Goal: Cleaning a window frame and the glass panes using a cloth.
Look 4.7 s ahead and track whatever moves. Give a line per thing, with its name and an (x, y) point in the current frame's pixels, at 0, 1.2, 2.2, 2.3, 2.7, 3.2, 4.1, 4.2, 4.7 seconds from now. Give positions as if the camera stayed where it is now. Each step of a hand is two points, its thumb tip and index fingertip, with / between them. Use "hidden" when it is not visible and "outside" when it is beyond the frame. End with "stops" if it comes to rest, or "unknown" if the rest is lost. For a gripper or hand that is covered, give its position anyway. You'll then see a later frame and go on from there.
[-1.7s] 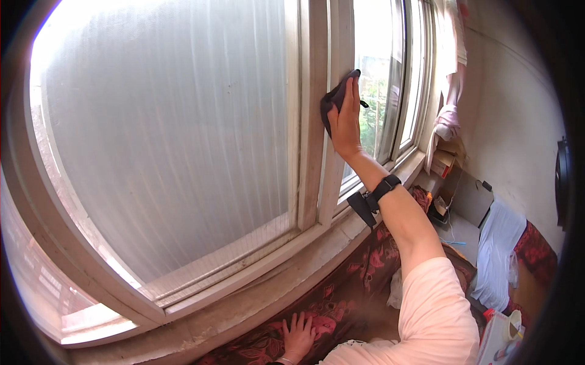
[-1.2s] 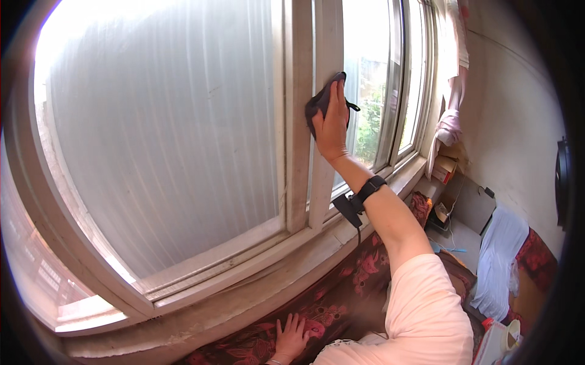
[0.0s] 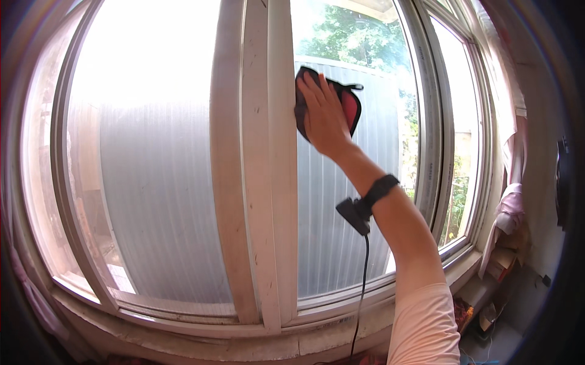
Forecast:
dark gray and pink cleaning cloth: (326, 106) (410, 87) (408, 122) (402, 119) (345, 89) (349, 88) (356, 86) (375, 87) (438, 134)
right hand: (307, 110)/(300, 83) (401, 73)/(407, 61) (402, 105)/(411, 101) (394, 100)/(404, 95) (323, 81)/(330, 59) unknown

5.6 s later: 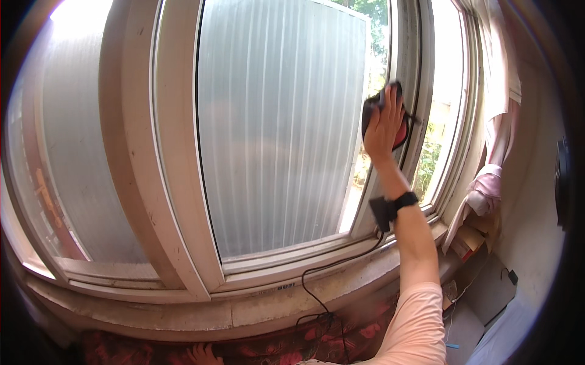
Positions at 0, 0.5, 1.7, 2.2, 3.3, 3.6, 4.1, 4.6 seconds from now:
dark gray and pink cleaning cloth: (386, 119) (379, 52) (320, 102) (306, 8) (254, 64) (255, 66) (261, 5) outside
right hand: (376, 106)/(389, 88) (361, 30)/(375, 15) (298, 106)/(304, 73) outside (232, 78)/(223, 42) (236, 82)/(221, 48) (240, 5)/outside outside

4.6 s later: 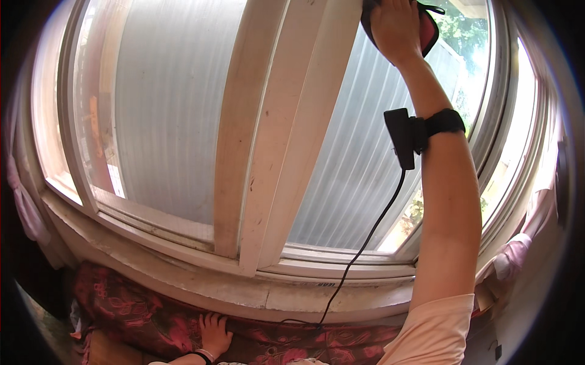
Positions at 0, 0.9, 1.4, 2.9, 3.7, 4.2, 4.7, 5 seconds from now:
dark gray and pink cleaning cloth: (399, 22) (348, 61) (365, 11) (371, 30) (342, 93) (327, 134) (349, 59) (370, 15)
right hand: (378, 7)/outside (325, 60)/(337, 25) (344, 2)/outside (353, 1)/outside (330, 80)/(338, 47) (304, 135)/(312, 100) (331, 50)/(336, 16) outside

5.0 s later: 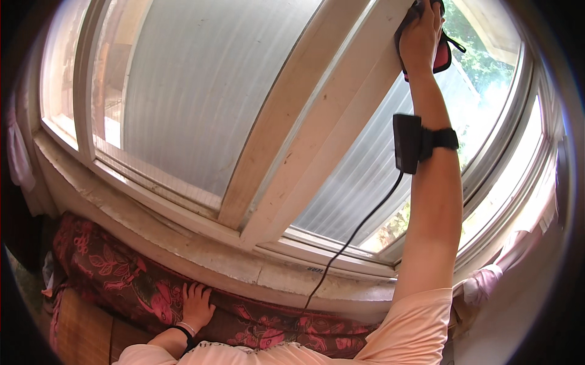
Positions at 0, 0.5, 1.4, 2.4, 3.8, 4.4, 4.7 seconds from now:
dark gray and pink cleaning cloth: (423, 40) (410, 72) (407, 0) outside (389, 39) (364, 64) (353, 80)
right hand: (417, 15)/outside (421, 66)/(432, 46) outside outside (370, 16)/outside (347, 56)/(365, 19) (336, 73)/(353, 35)

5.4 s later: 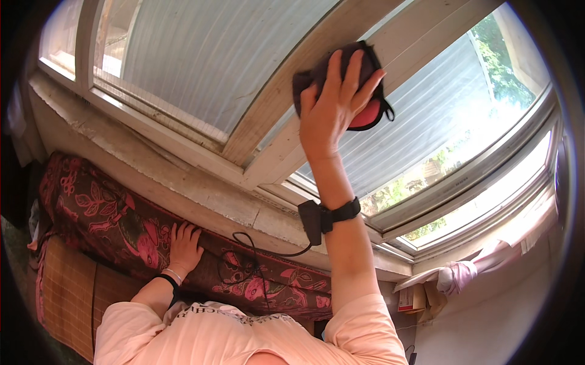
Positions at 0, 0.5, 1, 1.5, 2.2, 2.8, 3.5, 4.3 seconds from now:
dark gray and pink cleaning cloth: (340, 87) (358, 68) (446, 13) (455, 31) (412, 51) (351, 85) (289, 138) (258, 170)
right hand: (314, 88)/(333, 57) (331, 70)/(345, 38) outside unknown

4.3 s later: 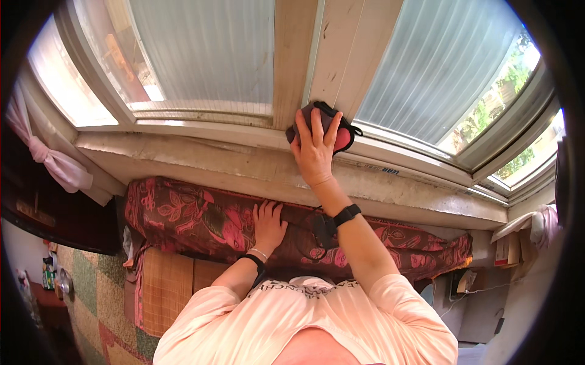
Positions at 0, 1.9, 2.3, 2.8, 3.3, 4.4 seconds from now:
dark gray and pink cleaning cloth: (320, 130) hidden (376, 82) (355, 111) (368, 124) (457, 155)

